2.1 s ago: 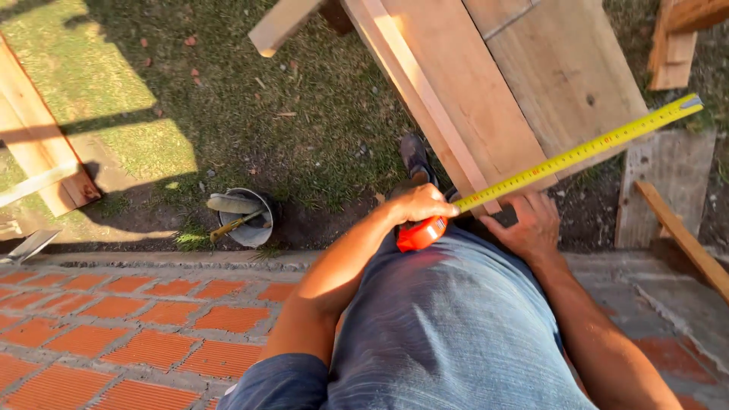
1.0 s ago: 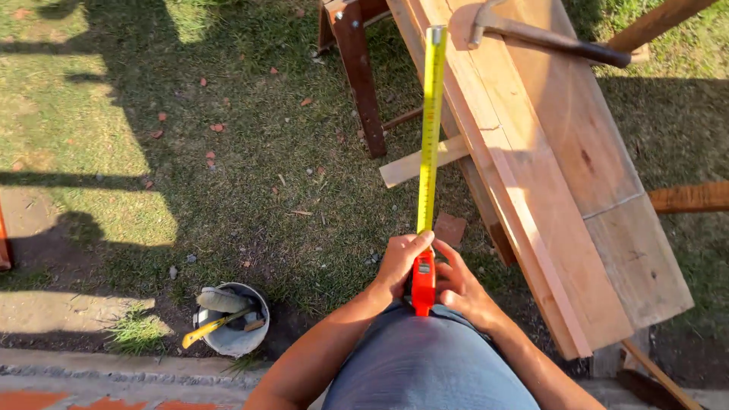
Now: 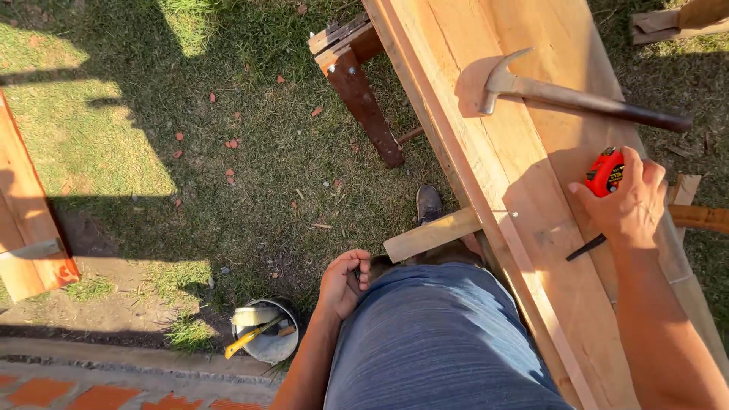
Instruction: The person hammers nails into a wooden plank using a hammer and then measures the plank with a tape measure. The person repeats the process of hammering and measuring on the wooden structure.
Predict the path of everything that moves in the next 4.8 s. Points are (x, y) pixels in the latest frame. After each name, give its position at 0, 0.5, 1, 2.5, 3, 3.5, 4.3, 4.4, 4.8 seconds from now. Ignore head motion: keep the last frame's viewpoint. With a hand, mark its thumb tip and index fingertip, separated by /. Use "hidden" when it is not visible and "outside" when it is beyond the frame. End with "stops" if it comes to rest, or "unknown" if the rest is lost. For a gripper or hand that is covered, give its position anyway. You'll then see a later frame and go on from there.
red tape measure: (607, 173) (610, 182) (610, 182) (610, 182) (610, 182) (610, 182) (610, 182) (610, 182) (630, 175)
claw hammer with worn dark brown handle: (569, 99) (572, 99) (621, 177) (502, 399) (509, 346) (517, 279) (522, 70) stops
left hand: (358, 264)/(366, 257) (344, 234)/(355, 233) (356, 231)/(374, 228) (418, 353)/(424, 359) (424, 319)/(427, 327) (406, 245)/(387, 254) (338, 212)/(343, 219) (345, 214)/(352, 218) (351, 205)/(353, 212)
right hand: (575, 186)/(625, 147) (544, 109)/(566, 82) (579, 201)/(589, 209) outside/(478, 382) unknown

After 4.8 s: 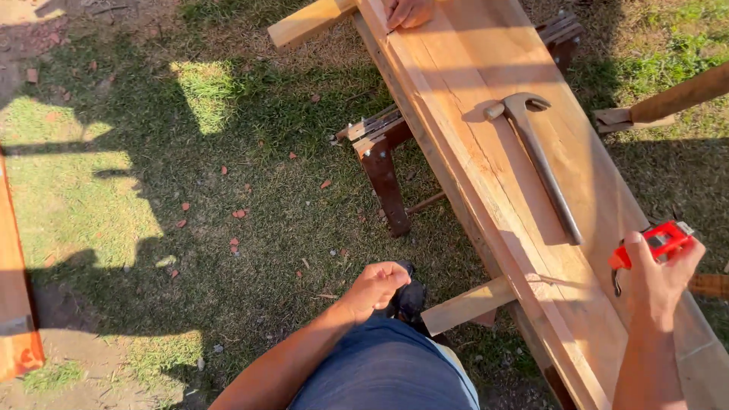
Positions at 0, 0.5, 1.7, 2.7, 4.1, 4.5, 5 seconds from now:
red tape measure: (654, 245) (426, 270) (369, 206) (340, 121) (312, 59) (330, 64) (334, 63)
left hand: (407, 276)/(406, 283) (431, 220)/(439, 243) (387, 184)/(382, 193) (349, 76)/(352, 95) (340, 28)/(332, 48) (357, 30)/(350, 44) (362, 30)/(353, 43)
right hand: (629, 239)/(663, 242) (422, 269)/(450, 243) (390, 168)/(390, 174) (360, 60)/(370, 59) outside/(422, 7) (384, 43)/(385, 53) (383, 81)/(382, 89)

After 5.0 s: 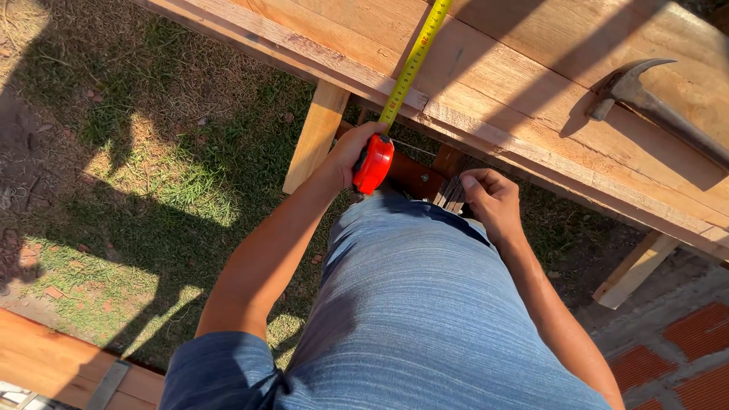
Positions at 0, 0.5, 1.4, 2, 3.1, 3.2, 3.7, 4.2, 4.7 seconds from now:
red tape measure: (372, 164) (379, 165) (391, 165) (389, 166) (387, 167) (386, 167) (344, 213) (406, 242) (563, 295)
left hand: (391, 126)/(385, 140) (396, 125)/(388, 140) (399, 131)/(403, 139) (397, 131)/(393, 143) (396, 131)/(392, 144) (395, 130)/(391, 143) (355, 178)/(366, 199) (429, 207)/(432, 233) (582, 263)/(582, 273)
right hand: (467, 176)/(464, 177) (460, 171)/(463, 167) (408, 127)/(424, 94) (410, 116)/(424, 94) (405, 116)/(427, 99) (407, 117)/(427, 99) (406, 116)/(424, 91) (469, 222)/(462, 193) (628, 259)/(601, 258)

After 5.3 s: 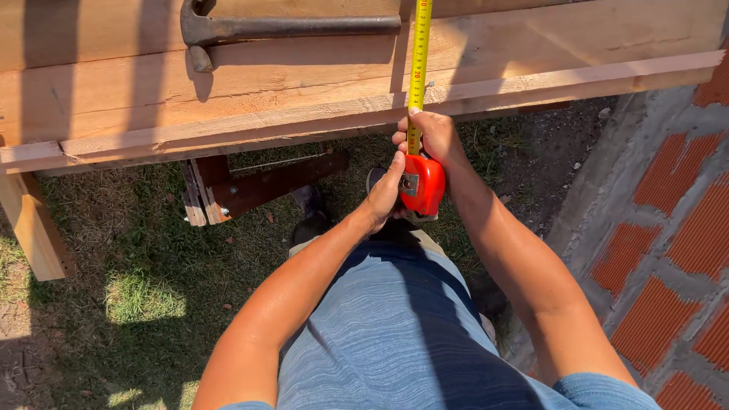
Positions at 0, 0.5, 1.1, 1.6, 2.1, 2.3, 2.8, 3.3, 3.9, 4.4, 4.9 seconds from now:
red tape measure: (423, 184) (431, 151) (438, 181) (438, 182) (435, 182) (436, 182) (432, 183) (349, 247) (181, 353) outside outside
left hand: (400, 154)/(420, 176) (416, 114)/(426, 149) (424, 148)/(431, 175) (424, 147)/(433, 176) (422, 146)/(434, 177) (422, 145)/(434, 180) (419, 149)/(428, 184) (332, 210)/(345, 192) (146, 337)/(162, 342) (46, 402)/(78, 397) outside
right hand: (409, 112)/(400, 125) (408, 86)/(399, 99) (417, 122)/(409, 131) (416, 122)/(411, 130) (416, 121)/(409, 130) (417, 121)/(410, 129) (419, 119)/(410, 129) (331, 182)/(324, 190) (132, 316)/(136, 319) (32, 393)/(46, 382) outside

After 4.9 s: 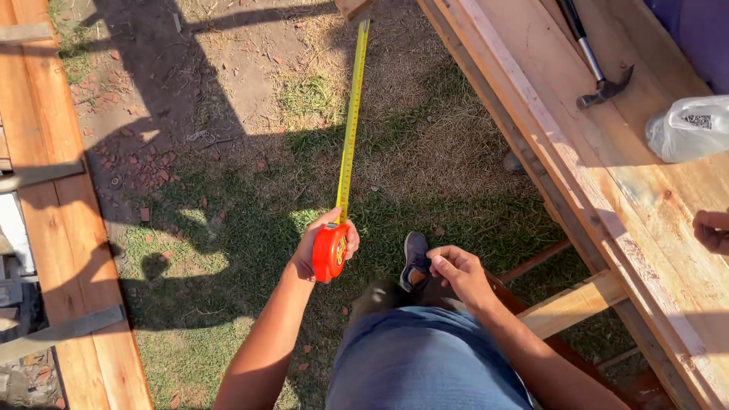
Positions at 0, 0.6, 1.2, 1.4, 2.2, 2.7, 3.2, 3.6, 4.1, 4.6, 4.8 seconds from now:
red tape measure: (330, 252) (292, 105) outside outside outside outside outside outside outside (408, 150) (450, 209)
left hand: (342, 213)/(352, 243) (310, 69)/(314, 97) outside outside outside outside outside outside outside (446, 143)/(423, 165) (491, 213)/(465, 224)
right hand: (435, 263)/(431, 262) (452, 207)/(449, 205) (393, 127)/(400, 127) (395, 128)/(403, 130) (391, 91)/(399, 97) (393, 87)/(401, 93) (394, 84)/(402, 92) (397, 86)/(404, 94) (419, 118)/(423, 123) (532, 285)/(533, 284) (561, 347)/(564, 345)

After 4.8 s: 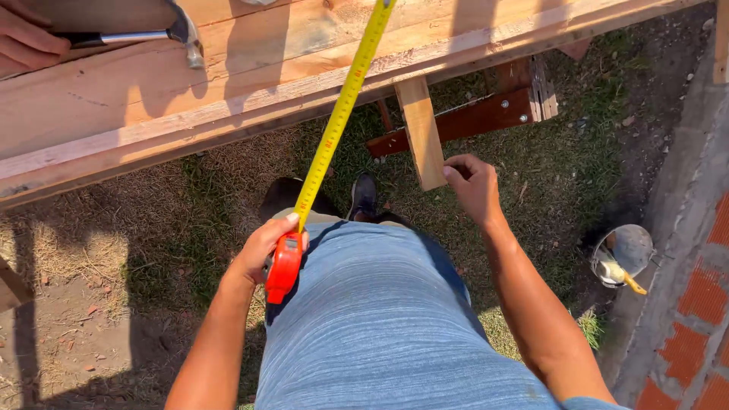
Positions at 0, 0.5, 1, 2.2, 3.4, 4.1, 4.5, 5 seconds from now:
red tape measure: (284, 268) (410, 161) (466, 138) (487, 108) (488, 109) (489, 111) (490, 110) (512, 104)
left hand: (298, 223)/(305, 249) (404, 115)/(408, 139) (441, 94)/(451, 116) (458, 74)/(475, 96) (461, 73)/(478, 92) (461, 75)/(477, 106) (461, 72)/(477, 101) (489, 60)/(501, 92)
right hand: (444, 173)/(443, 168) (496, 131)/(498, 128) (508, 52)/(514, 13) (474, 54)/(476, 30) (476, 50)/(478, 29) (470, 57)/(470, 32) (469, 56)/(471, 32) (475, 49)/(476, 32)

